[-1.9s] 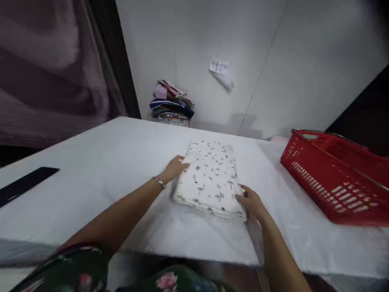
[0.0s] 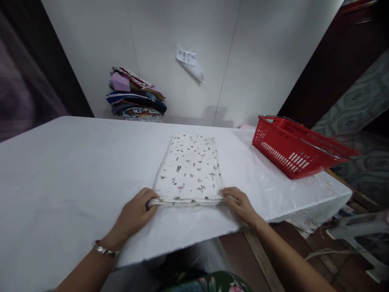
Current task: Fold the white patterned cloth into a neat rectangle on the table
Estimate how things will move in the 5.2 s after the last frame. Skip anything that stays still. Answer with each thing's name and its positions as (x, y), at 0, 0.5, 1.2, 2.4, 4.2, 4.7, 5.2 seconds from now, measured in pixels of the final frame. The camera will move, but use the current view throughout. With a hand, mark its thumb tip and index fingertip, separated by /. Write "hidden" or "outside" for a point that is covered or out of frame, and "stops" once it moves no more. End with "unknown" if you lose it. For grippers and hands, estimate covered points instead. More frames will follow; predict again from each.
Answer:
white patterned cloth: (190, 166) (191, 166) (192, 165) (191, 167) (197, 173) (198, 173) (192, 168)
right hand: (227, 197)/(221, 194) (215, 182)/(220, 182) (220, 181)/(223, 186) (220, 171)/(221, 175) (214, 146)/(215, 147) (195, 143)/(199, 141) (197, 146)/(201, 145)

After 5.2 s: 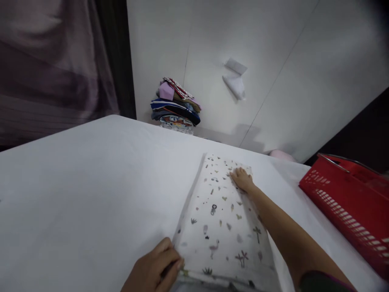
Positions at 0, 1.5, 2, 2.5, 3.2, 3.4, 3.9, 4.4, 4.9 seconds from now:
white patterned cloth: (226, 208) (189, 211) (188, 208) (189, 204) (220, 211) (222, 215) (219, 218) (222, 221) (226, 228)
left hand: (181, 264)/(179, 275) (122, 212)/(115, 199) (135, 223)/(115, 207) unknown
right hand: (232, 174)/(234, 172) (260, 228)/(253, 221) (241, 188)/(243, 181) (245, 192)/(245, 189) (285, 239)/(284, 229) (292, 252)/(291, 236) (275, 260)/(265, 245) (256, 267)/(246, 250) (184, 259)/(178, 252)

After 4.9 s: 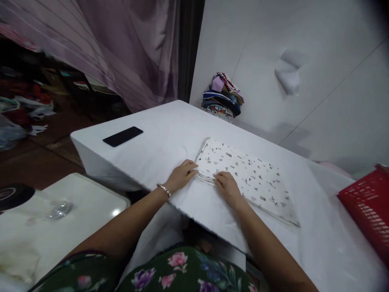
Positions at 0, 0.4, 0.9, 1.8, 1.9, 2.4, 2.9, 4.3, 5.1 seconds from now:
left hand: (197, 172)/(198, 169) (196, 174)/(198, 174) (196, 175)/(199, 174) (198, 160)/(195, 163) (202, 158)/(198, 161) (203, 158)/(199, 160) (207, 150)/(203, 152) (208, 139)/(204, 143) (199, 161)/(195, 166)

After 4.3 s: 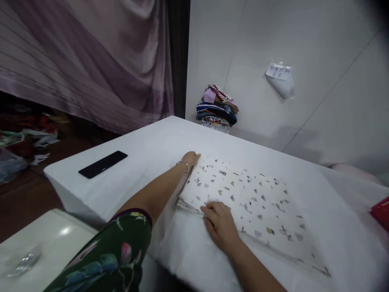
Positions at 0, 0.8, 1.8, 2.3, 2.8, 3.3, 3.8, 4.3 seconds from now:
white patterned cloth: (242, 200) (246, 204) (246, 204) (245, 203) (235, 192) (232, 190) (226, 186) (227, 191)
left hand: (200, 156)/(197, 160) (187, 187)/(184, 193) (187, 195)/(182, 197) (188, 195)/(181, 198) (190, 195)/(182, 190) (192, 192)/(185, 191) unknown
right hand: (208, 218)/(201, 210) (207, 220)/(201, 210) (210, 216)/(204, 212) (209, 219)/(204, 213) (215, 217)/(210, 210) (307, 234)/(312, 231) (318, 247)/(313, 244) (304, 264)/(307, 239)

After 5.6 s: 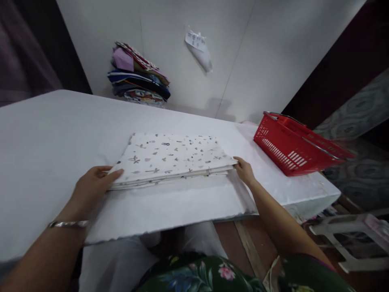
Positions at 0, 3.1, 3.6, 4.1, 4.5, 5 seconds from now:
white patterned cloth: (173, 156) (182, 164) (175, 162) (177, 163) (177, 166) (175, 163)
left hand: (124, 172)/(112, 170) (113, 180)/(108, 177) (115, 175)/(105, 175) (136, 142)/(127, 143) (142, 135)/(133, 137) (143, 139)/(135, 131)

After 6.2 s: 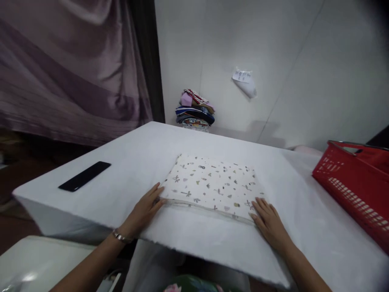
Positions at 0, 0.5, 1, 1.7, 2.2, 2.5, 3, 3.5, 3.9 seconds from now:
white patterned cloth: (213, 183) (214, 186) (215, 185) (211, 181) (210, 180) (214, 183) (219, 188) (220, 186) (213, 185)
left hand: (163, 200)/(164, 189) (160, 203)/(168, 195) (160, 199)/(173, 192) (249, 213)/(255, 201) (247, 210)/(253, 204) (251, 211)/(250, 199) (208, 185)/(204, 175) (184, 179)/(180, 172) (167, 182)/(165, 183)
right hand: (253, 217)/(251, 203) (250, 226)/(245, 209) (271, 223)/(256, 208) (272, 213)/(265, 201) (265, 186)/(255, 188) (255, 181)/(246, 188) (258, 179)/(249, 185) (260, 189)/(266, 183) (243, 204)/(242, 193)

